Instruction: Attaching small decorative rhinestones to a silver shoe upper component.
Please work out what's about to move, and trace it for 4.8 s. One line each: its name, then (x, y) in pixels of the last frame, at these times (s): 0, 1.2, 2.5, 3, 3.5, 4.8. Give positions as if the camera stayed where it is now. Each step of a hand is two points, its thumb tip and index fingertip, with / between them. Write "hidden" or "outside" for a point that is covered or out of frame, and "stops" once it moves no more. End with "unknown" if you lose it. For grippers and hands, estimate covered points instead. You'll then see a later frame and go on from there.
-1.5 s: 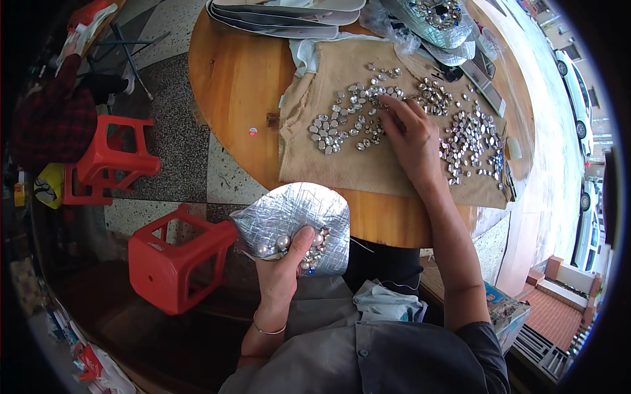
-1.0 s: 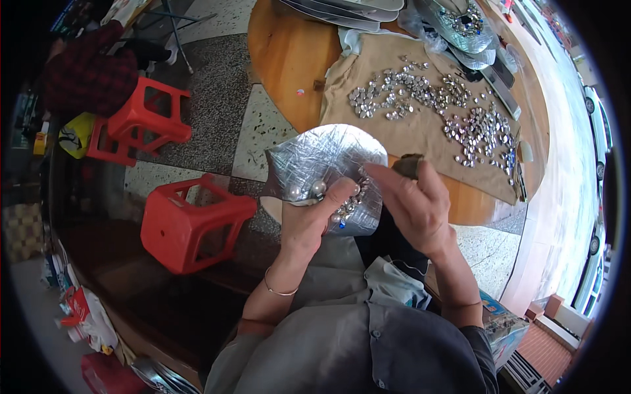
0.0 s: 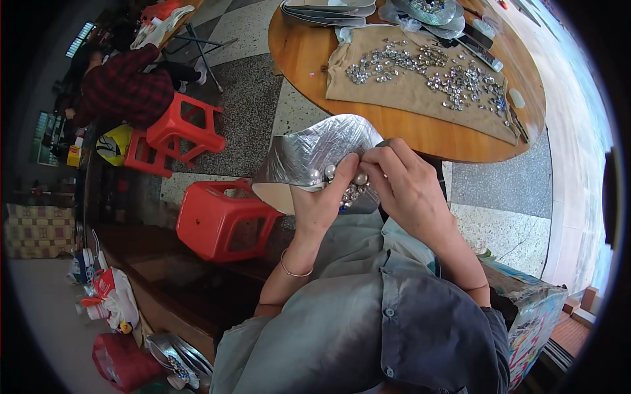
silver shoe upper with pearls: (323, 158) (335, 160) (316, 171) (184, 172) (267, 157) (155, 201)
left hand: (353, 156)/(345, 136) (351, 166)/(340, 138) (363, 184)/(366, 171) (179, 167)/(173, 159) (276, 155)/(267, 140) (149, 188)/(152, 185)
right hand: (376, 166)/(375, 158) (388, 180)/(386, 167) (405, 149)/(401, 145) (598, 232)/(594, 233) (572, 160)/(570, 150) (573, 212)/(570, 209)

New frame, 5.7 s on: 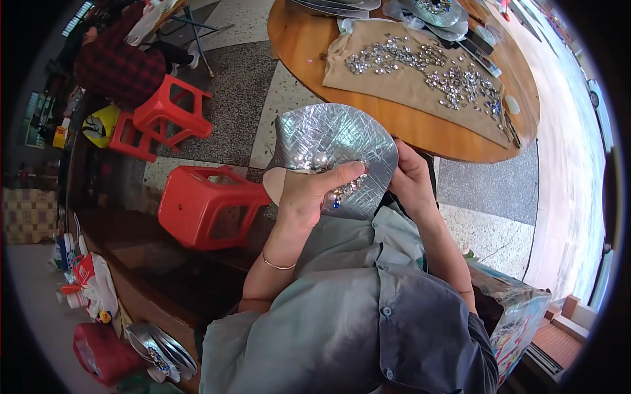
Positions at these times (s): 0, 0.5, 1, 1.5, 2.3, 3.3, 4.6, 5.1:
silver shoe upper with pearls: (335, 153) (346, 160) (352, 162) (339, 164) (143, 184) (330, 138) hidden (324, 137)
left hand: (362, 169)/(350, 136) (366, 175)/(359, 141) (372, 176)/(367, 147) (368, 178)/(360, 147) (178, 164)/(163, 164) (338, 136)/(334, 127) unknown
right hand: (382, 156)/(374, 156) (382, 174)/(372, 168) (382, 177)/(374, 162) (392, 165)/(390, 145) (584, 237)/(584, 242) (399, 48)/(398, 46) (381, 57)/(379, 54) (378, 56)/(378, 53)

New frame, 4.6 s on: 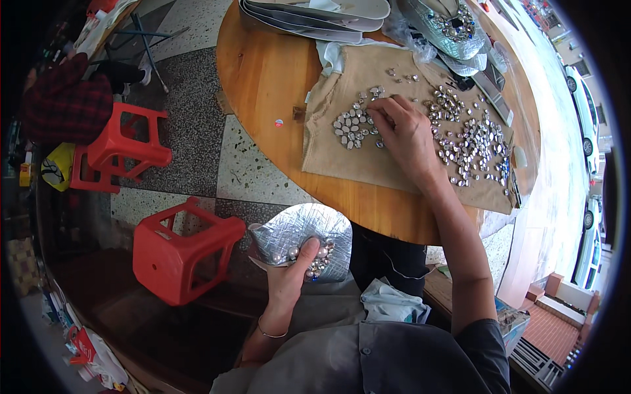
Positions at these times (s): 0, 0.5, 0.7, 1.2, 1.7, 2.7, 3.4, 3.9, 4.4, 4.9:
silver shoe upper with pearls: hidden (305, 238) (305, 238) (307, 236) (297, 242) (309, 329) (301, 324) (336, 309) (331, 317) (340, 326)
sewing needle with thread: (371, 109) (367, 108) (368, 109) (367, 106) (357, 119) (350, 338) (400, 317) (428, 301) (442, 304) (401, 335)
small clear rhinestone: hidden hidden hidden (363, 106) (353, 117) (343, 337) (356, 321) (363, 313) (358, 321) (374, 324)
right hand: (378, 113)/(376, 107) (375, 111)/(374, 105) (375, 113)/(374, 106) (374, 109)/(374, 103) (366, 136)/(360, 121) (371, 336)/(367, 342) (364, 321)/(367, 326) (441, 299)/(442, 296) (471, 285)/(466, 281) (419, 333)/(424, 331)

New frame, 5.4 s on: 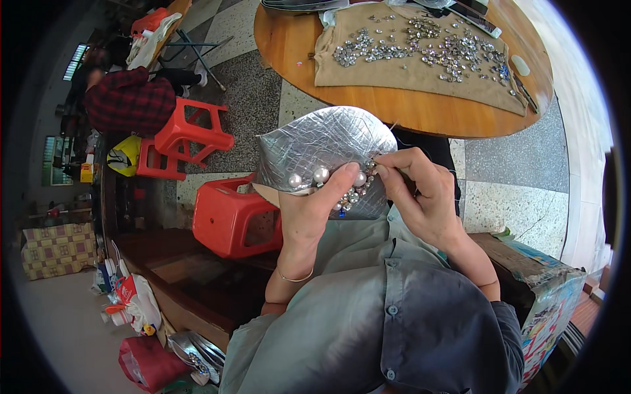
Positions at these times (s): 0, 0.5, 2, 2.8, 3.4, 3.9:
silver shoe upper with pearls: (328, 156) (313, 189) (259, 154) (318, 173) (352, 161) (351, 161)
sewing needle with thread: (376, 163) (376, 160) hidden (366, 153) (393, 143) (411, 137)
left hand: (354, 165)/(342, 140) (365, 178)/(362, 159) (264, 147)/(255, 131) (360, 164)/(357, 143) (359, 162)/(359, 139) (355, 163)/(357, 138)
right hand: (385, 173)/(384, 162) (391, 171)/(387, 160) (551, 111)/(544, 95) (374, 156)/(379, 144) (403, 165)/(400, 151) (421, 129)/(419, 142)

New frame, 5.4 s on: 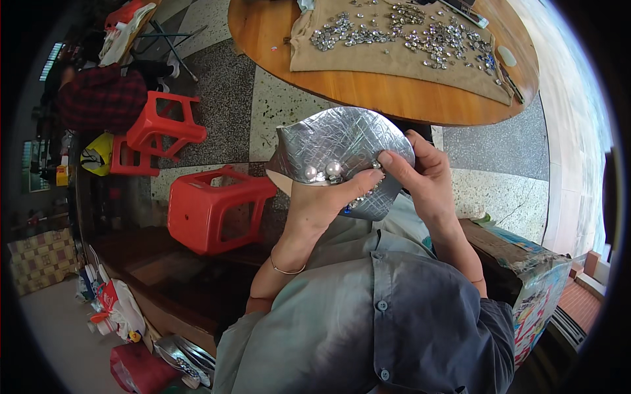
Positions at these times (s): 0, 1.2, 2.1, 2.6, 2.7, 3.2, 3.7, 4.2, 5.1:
silver shoe upper with pearls: (342, 158) (350, 162) (353, 163) (358, 166) (346, 160) (344, 181) (162, 206) (290, 121) hidden
left hand: (378, 176)/(362, 135) (378, 174)/(367, 143) (381, 175)/(369, 143) (379, 180)/(370, 142) (374, 175)/(363, 137) (372, 200)/(366, 158) (188, 189)/(176, 190) (295, 118)/(279, 107) unknown
right hand: (383, 157)/(386, 157) (394, 169)/(381, 155) (392, 180)/(382, 168) (394, 167)/(389, 142) (402, 158)/(399, 134) (397, 157)/(395, 151) (597, 207)/(596, 201) (406, 23)/(403, 20) (375, 11)/(376, 8)

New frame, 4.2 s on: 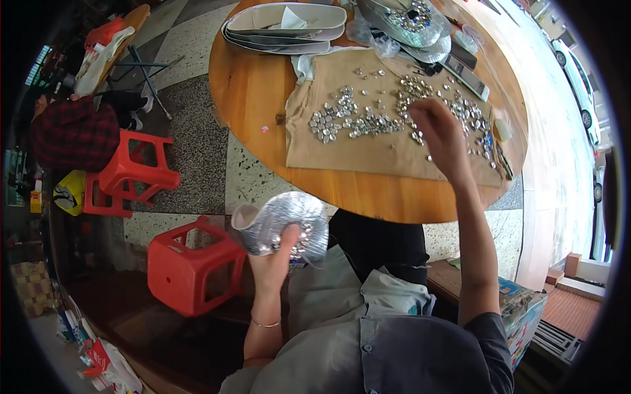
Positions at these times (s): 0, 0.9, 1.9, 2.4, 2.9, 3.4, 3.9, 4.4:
silver shoe upper with pearls: (286, 227) hidden (308, 254) (315, 291) (316, 274) (315, 268) (319, 274) (322, 284)
sewing needle with thread: hidden (373, 82) (331, 260) (350, 298) (390, 246) (416, 207) (375, 274) (360, 283)
small clear rhinestone: hidden (369, 79) (329, 257) (347, 295) (339, 273) (341, 263) (349, 269) (356, 282)
right hand: (416, 114)/(413, 108) (379, 86)/(380, 82) (363, 266)/(339, 258) (366, 297)/(359, 295) (433, 248)/(428, 236) (435, 193)/(432, 193) (386, 275)/(386, 272) (371, 288)/(370, 280)

